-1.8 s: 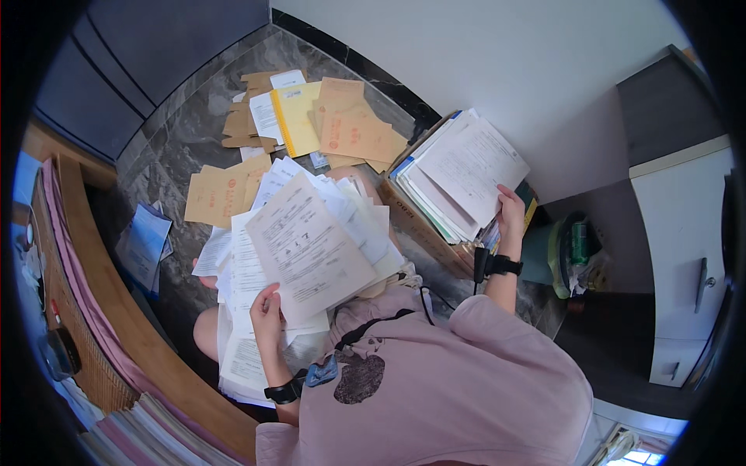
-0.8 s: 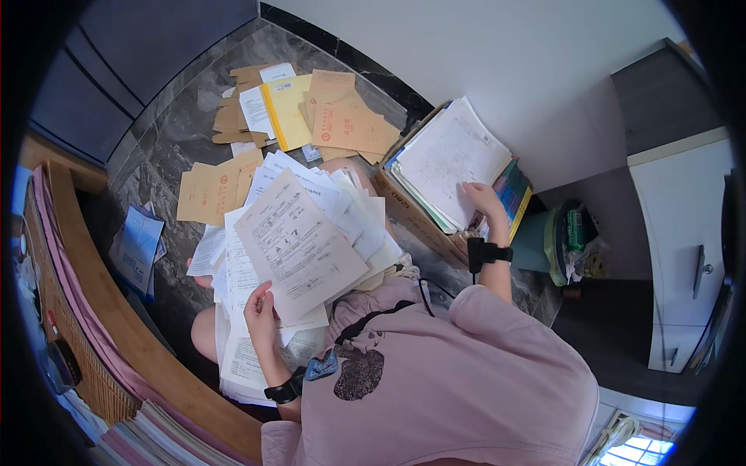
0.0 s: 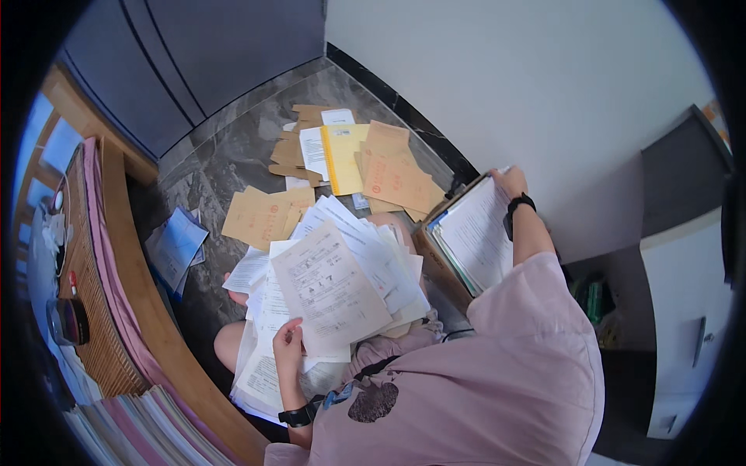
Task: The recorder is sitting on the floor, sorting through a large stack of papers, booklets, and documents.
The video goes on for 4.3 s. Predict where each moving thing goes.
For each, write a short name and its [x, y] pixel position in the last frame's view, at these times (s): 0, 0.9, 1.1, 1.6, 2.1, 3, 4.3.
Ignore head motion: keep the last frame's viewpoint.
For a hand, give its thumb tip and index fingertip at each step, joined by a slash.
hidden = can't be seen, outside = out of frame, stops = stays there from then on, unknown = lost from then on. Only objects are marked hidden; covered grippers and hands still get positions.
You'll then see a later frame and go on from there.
beige worksheet with small diagrams: [328, 287] [325, 285] [324, 281] [354, 271] [499, 224] [490, 229] hidden
off-white densely written test sheet: [272, 291] [272, 291] [272, 291] [272, 291] [272, 291] [305, 301] [499, 206]
left hand: [298, 328]/[301, 322] [297, 330]/[299, 322] [299, 328]/[300, 317] [301, 329]/[309, 321] [289, 329]/[268, 311] [279, 330]/[266, 331] [317, 345]/[292, 311]
right hand: [491, 171]/[507, 173] [490, 166]/[508, 168] [476, 170]/[488, 161] [390, 267]/[390, 261] [521, 246]/[540, 241] [509, 244]/[516, 232] [526, 238]/[527, 229]

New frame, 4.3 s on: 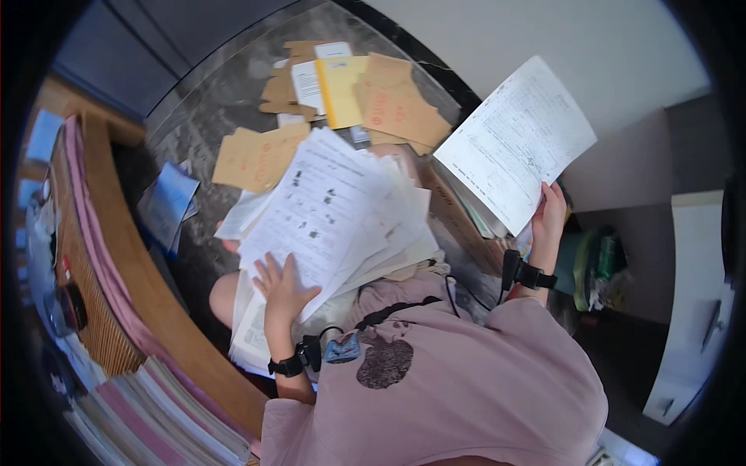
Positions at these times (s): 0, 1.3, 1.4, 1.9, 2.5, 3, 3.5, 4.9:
off-white densely written test sheet: [516, 144] [509, 169] [507, 170] [507, 170] hidden hidden hidden hidden
white test sheet with scattered dark pictures: [312, 219] [324, 214] [318, 213] [344, 227] [507, 158] [503, 168] [510, 169] hidden
beige sheet with faint text: hidden [262, 236] [262, 236] [262, 236] [262, 236] [262, 236] [313, 204] [515, 173]
left hand: [317, 290]/[290, 254] [304, 275]/[301, 274] [312, 275]/[306, 278] [371, 299]/[361, 291] [318, 287]/[297, 246] [314, 284]/[301, 251] [301, 267]/[299, 264] [325, 280]/[306, 243]
right hand: [544, 183]/[544, 173] [515, 182]/[521, 177] [483, 178]/[479, 174] [402, 224]/[392, 217] [535, 199]/[534, 187] [531, 210]/[547, 197] [527, 216]/[532, 198] [543, 193]/[540, 186]

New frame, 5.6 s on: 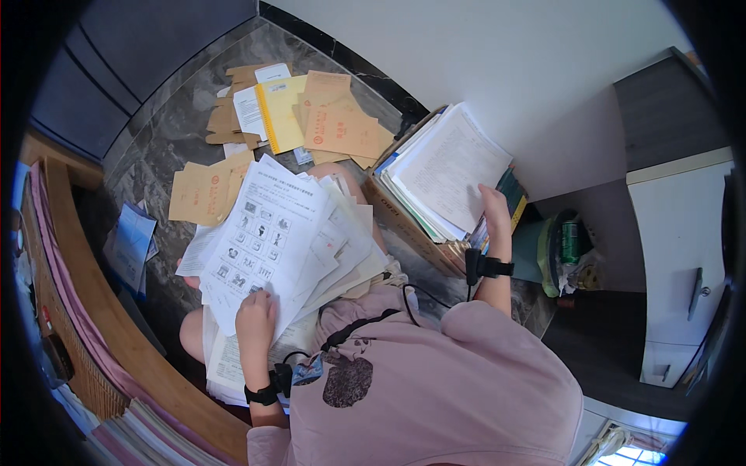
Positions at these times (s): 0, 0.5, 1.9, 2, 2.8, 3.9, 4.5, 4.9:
white worksheet with picture grid: [263, 242] [259, 244] [447, 168] [446, 168] [446, 171] hidden hidden hidden
white test sheet with text and dark illustration: hidden hidden [264, 245] [264, 245] [318, 255] [452, 162] [457, 171] [451, 163]
white sheet with four photos: [198, 252] [198, 252] [198, 252] [198, 252] [198, 252] [198, 252] [198, 252] [207, 230]
left hand: [274, 311]/[268, 294] [287, 311]/[279, 303] [281, 302]/[256, 274] [284, 305]/[259, 276] [313, 316]/[311, 298] [270, 308]/[273, 297] [240, 279]/[233, 268] [203, 250]/[187, 237]
right hand: [480, 186]/[476, 189] [401, 195]/[394, 200] [478, 194]/[495, 183] [478, 192]/[495, 182] [337, 233]/[330, 243] [481, 179]/[480, 172] [489, 180]/[499, 171] [444, 199]/[455, 184]

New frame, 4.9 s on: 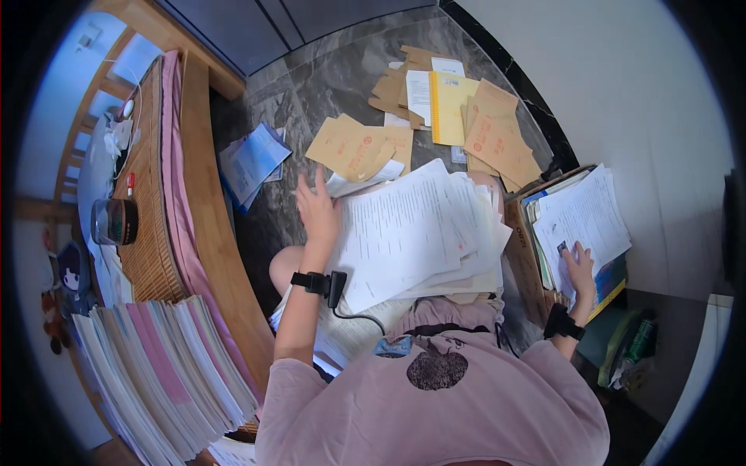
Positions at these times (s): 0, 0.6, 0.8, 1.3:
white sheet with four photos: [353, 183] [349, 193] [391, 243] [410, 238]
left hand: [335, 198]/[325, 180] [307, 203]/[314, 193] [328, 232]/[334, 223] [323, 227]/[331, 225]
right hand: [563, 251]/[576, 242] [531, 220]/[530, 204] [458, 228]/[472, 185] [461, 223]/[463, 219]

